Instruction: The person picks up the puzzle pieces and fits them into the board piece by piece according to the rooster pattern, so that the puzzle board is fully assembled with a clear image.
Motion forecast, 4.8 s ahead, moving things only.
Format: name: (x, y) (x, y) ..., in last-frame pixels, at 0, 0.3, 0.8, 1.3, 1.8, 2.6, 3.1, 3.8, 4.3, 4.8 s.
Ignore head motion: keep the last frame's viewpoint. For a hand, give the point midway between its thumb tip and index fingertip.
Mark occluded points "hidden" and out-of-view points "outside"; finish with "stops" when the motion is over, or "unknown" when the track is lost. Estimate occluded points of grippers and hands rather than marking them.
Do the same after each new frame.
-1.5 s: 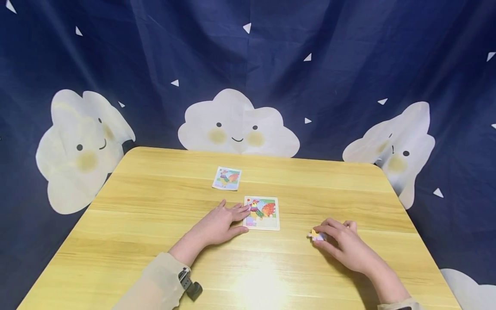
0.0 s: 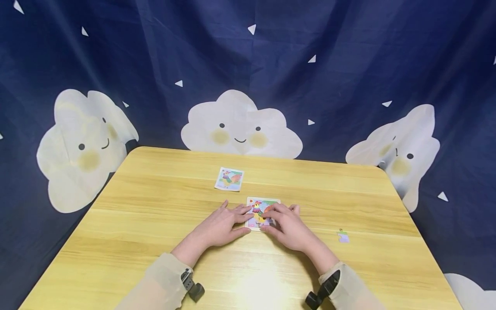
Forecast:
right hand: (260, 224) (258, 224) (258, 224) (263, 224) (262, 225) (263, 227) (274, 228) (319, 225) (336, 230) (340, 233)

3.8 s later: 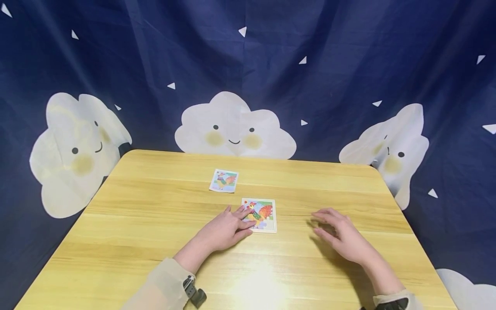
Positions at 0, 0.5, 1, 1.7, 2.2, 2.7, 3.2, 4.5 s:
green and lavender puzzle piece: (337, 235) (337, 235) (338, 234) (339, 233) (337, 235) (337, 237) (326, 228) (273, 223)
right hand: (313, 224) (330, 228) (334, 231) (334, 234) (333, 235) (331, 238) (323, 227) (268, 224)

